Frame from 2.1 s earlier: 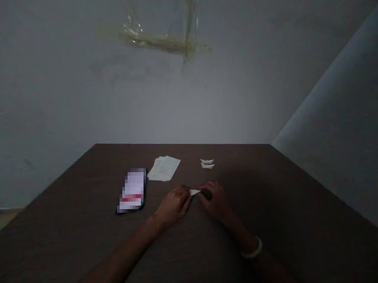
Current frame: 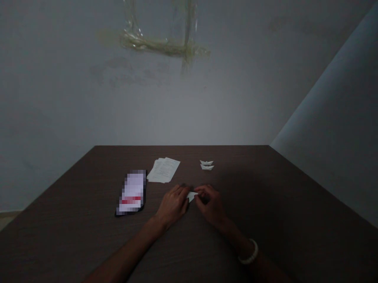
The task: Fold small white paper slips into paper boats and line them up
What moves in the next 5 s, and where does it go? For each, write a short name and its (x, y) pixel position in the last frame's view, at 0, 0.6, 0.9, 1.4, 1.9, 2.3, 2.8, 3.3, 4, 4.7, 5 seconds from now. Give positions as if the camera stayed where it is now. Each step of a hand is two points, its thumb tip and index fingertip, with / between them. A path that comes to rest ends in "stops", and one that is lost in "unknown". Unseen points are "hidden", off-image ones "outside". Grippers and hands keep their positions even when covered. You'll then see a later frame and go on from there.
small folded white paper slip: (191, 196) (193, 198) (193, 197) (192, 199) (192, 200) (191, 202) (191, 202) (192, 202) (192, 200) (194, 202) (196, 203)
left hand: (185, 199)/(191, 190) (192, 198)/(195, 194) (192, 198)/(194, 190) (189, 199)/(195, 191) (188, 200)/(194, 198) (189, 199)/(194, 200) (190, 205)/(194, 201) (189, 203)/(192, 204) (191, 203)/(195, 193) (192, 205)/(190, 206) (192, 208)/(194, 208)
right hand: (197, 196)/(195, 192) (198, 193)/(196, 191) (198, 194)/(195, 192) (196, 194)/(193, 195) (196, 198)/(193, 199) (197, 198)/(195, 201) (198, 200)/(193, 201) (198, 203)/(194, 202) (196, 201)/(194, 197) (200, 198)/(194, 197) (200, 196)/(198, 196)

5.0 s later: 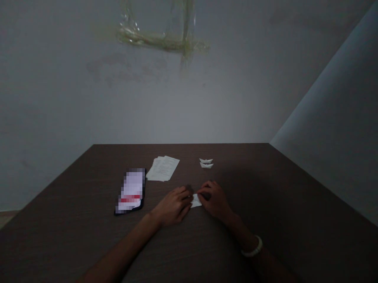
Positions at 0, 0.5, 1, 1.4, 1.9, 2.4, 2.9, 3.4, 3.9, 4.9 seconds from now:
left hand: (191, 205)/(193, 206) (190, 205)/(191, 208) (190, 206)/(190, 207) (191, 206)/(192, 207) (191, 203)/(193, 204) (189, 201)/(194, 203) (189, 201)/(193, 203) (189, 202)/(193, 202) (190, 205)/(189, 209) (189, 205)/(186, 210)

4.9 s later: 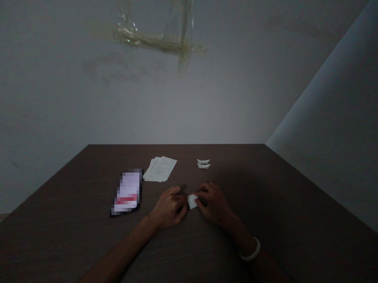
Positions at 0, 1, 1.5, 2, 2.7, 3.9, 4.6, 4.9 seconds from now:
left hand: (187, 206)/(184, 211) (188, 204)/(190, 205) (188, 203)/(191, 204) (189, 203)/(194, 194) (188, 202)/(189, 201) (189, 207)/(193, 201) (191, 209)/(192, 207) (192, 209)/(193, 209)
right hand: (197, 200)/(194, 195) (197, 199)/(197, 201) (200, 202)/(201, 205) (194, 204)/(196, 199) stops

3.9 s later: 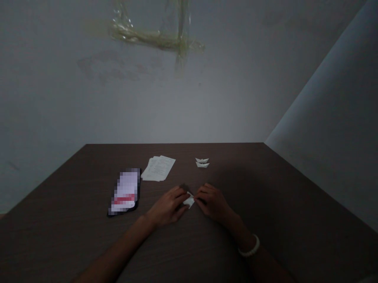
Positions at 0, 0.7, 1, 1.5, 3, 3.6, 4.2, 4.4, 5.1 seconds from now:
left hand: (188, 205)/(191, 200) (190, 208)/(191, 206) (190, 208)/(191, 208) (190, 208)/(193, 208) (186, 205)/(191, 209) (185, 205)/(188, 212) (185, 207)/(187, 210) (185, 207)/(190, 205) (184, 201)/(189, 204)
right hand: (196, 199)/(195, 201) (197, 198)/(193, 200) (198, 201)/(193, 200) (194, 199)/(195, 201) (192, 201)/(194, 201) (193, 202)/(191, 203) (190, 207)/(189, 202) (190, 206)/(188, 202) (194, 200)/(192, 200)

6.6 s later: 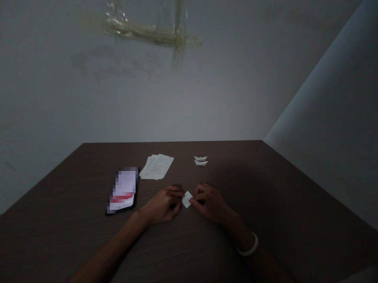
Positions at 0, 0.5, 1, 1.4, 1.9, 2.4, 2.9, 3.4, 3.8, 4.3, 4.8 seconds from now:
right hand: (192, 201)/(193, 205) (190, 200)/(188, 200) (191, 197)/(190, 198) (192, 196)/(191, 198) (192, 195)/(191, 197) (192, 193)/(192, 195) (191, 194)/(193, 195) (189, 197)/(192, 194) (187, 198)/(193, 195) (192, 194)/(193, 196) (195, 192)/(195, 195)

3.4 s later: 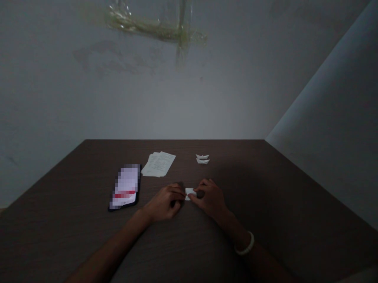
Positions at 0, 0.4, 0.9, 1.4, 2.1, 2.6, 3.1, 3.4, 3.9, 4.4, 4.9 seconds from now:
left hand: (178, 203)/(189, 205) (179, 202)/(189, 205) (180, 204)/(190, 201) (183, 206)/(191, 203) (188, 201)/(186, 200) (189, 202)/(186, 196) (188, 198)/(188, 196) (187, 197)/(190, 197) (186, 195)/(188, 197) (184, 195)/(186, 193) (186, 196)/(187, 198)

